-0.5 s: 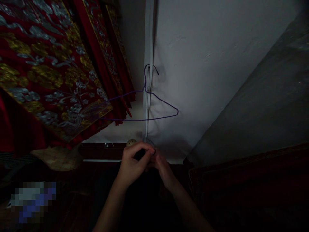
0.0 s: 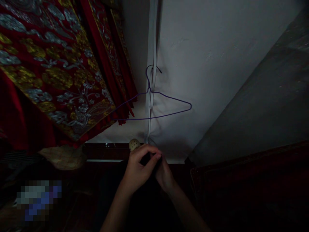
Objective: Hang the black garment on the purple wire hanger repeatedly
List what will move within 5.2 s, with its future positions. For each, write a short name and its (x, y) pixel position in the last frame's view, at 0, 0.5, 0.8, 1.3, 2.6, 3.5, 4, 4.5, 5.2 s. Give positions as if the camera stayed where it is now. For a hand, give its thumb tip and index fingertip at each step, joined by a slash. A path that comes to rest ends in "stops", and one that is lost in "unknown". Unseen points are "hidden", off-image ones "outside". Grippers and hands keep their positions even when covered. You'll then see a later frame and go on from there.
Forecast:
black garment: (147, 200) (157, 194) (155, 176) (142, 169) (155, 158) (151, 165) (165, 168) (165, 170) (161, 166)
purple wire hanger: (149, 104) (149, 104) (149, 104) (149, 104) (153, 99) (152, 100) (153, 98) (153, 97) (119, 100)
left hand: (159, 154)/(162, 154) (155, 168)/(148, 178) (138, 151)/(133, 151) (116, 133)/(112, 141) (126, 113)/(126, 118) (122, 113)/(126, 116) (128, 91)/(129, 96) (128, 99)/(128, 103) (120, 100)/(118, 108)
right hand: (161, 150)/(147, 154) (175, 171)/(168, 157) (184, 121)/(187, 116) (163, 116)/(167, 121) (185, 102)/(196, 90) (175, 103)/(179, 99) unknown

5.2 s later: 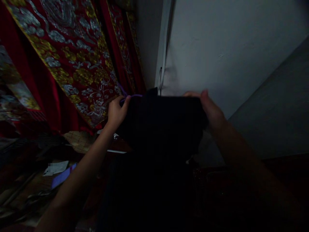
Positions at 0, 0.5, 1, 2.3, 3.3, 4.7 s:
black garment: (162, 155) (111, 180) (159, 155) (146, 148) (153, 148) (158, 143)
purple wire hanger: (130, 96) (126, 123) (187, 99) (159, 101) stops
left hand: (131, 96)/(129, 103) (149, 102)/(158, 115) unknown
right hand: (201, 86)/(181, 102) (158, 141)/(156, 119) (207, 128)/(215, 115) (160, 142)/(159, 152) (168, 109)/(166, 116) (154, 146)/(154, 156)

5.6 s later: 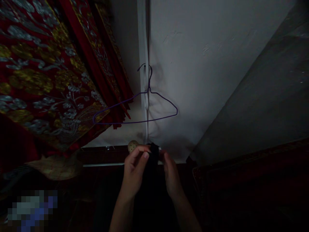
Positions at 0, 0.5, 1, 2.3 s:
black garment: (151, 190) (154, 173) (165, 192) (140, 176)
left hand: (147, 152)/(149, 155) (177, 197)/(183, 198) (156, 135)/(167, 147) (103, 160)/(113, 155)
right hand: (166, 153)/(158, 158) (176, 143)/(158, 154) unknown

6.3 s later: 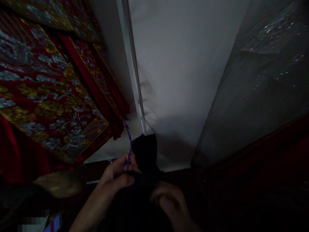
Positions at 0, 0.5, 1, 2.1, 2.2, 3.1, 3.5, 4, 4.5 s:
black garment: (138, 197) (132, 199) (139, 163) (136, 176) (134, 176) (141, 173) (141, 175) (138, 174) (138, 169)
purple wire hanger: (129, 155) (117, 152) (134, 105) (137, 112) stops
left hand: (136, 180)/(136, 166) (88, 169)/(104, 167) (46, 166)/(73, 155) (118, 185)/(117, 182) unknown
right hand: (159, 196)/(150, 202) (174, 143)/(172, 148) (180, 100)/(174, 104) (141, 144)/(145, 154) (144, 150)/(147, 158) (147, 167)/(152, 171) (146, 170)/(149, 174) (144, 159)/(144, 165) (142, 120)/(142, 125)

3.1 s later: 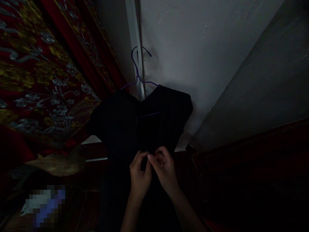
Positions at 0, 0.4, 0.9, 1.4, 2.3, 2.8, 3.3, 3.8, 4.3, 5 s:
black garment: (142, 158) (142, 160) (139, 159) (139, 156) (140, 156) (141, 157) (135, 160) (146, 179) (150, 185) (142, 166)
left hand: (149, 156)/(152, 155) (147, 159)/(150, 158) (146, 157)/(148, 156) (152, 152)/(153, 151) (148, 108)/(149, 108) (140, 105)/(144, 105) unknown
right hand: (149, 153)/(154, 156) (149, 156)/(151, 159) (146, 145)/(146, 151) (146, 99)/(145, 106) (151, 108)/(154, 116) (147, 114)/(150, 119) (142, 158)/(149, 165) (153, 155)/(152, 152) (142, 156)/(140, 145) (154, 114)/(152, 105)

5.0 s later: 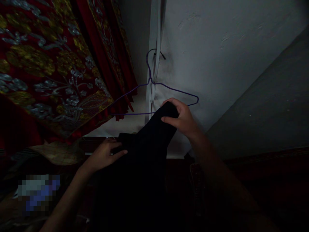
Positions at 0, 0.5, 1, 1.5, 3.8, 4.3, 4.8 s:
black garment: (142, 168) (136, 174) (141, 181) (156, 186) (151, 201) (127, 218) (170, 150)
purple wire hanger: (151, 96) (151, 96) (151, 96) (163, 98) (96, 107) (135, 130) (170, 76)
left hand: (127, 152)/(126, 153) (107, 145)/(109, 146) (112, 133)/(109, 138) (119, 105)/(120, 102) (106, 80)/(115, 98) (168, 111)/(170, 113) (168, 182)/(160, 161)
right hand: (162, 117)/(161, 108) (164, 122)/(159, 121) (166, 123)/(163, 123) (161, 121)/(161, 123) outside/(133, 204) (167, 150)/(173, 115) (193, 107)/(201, 74)

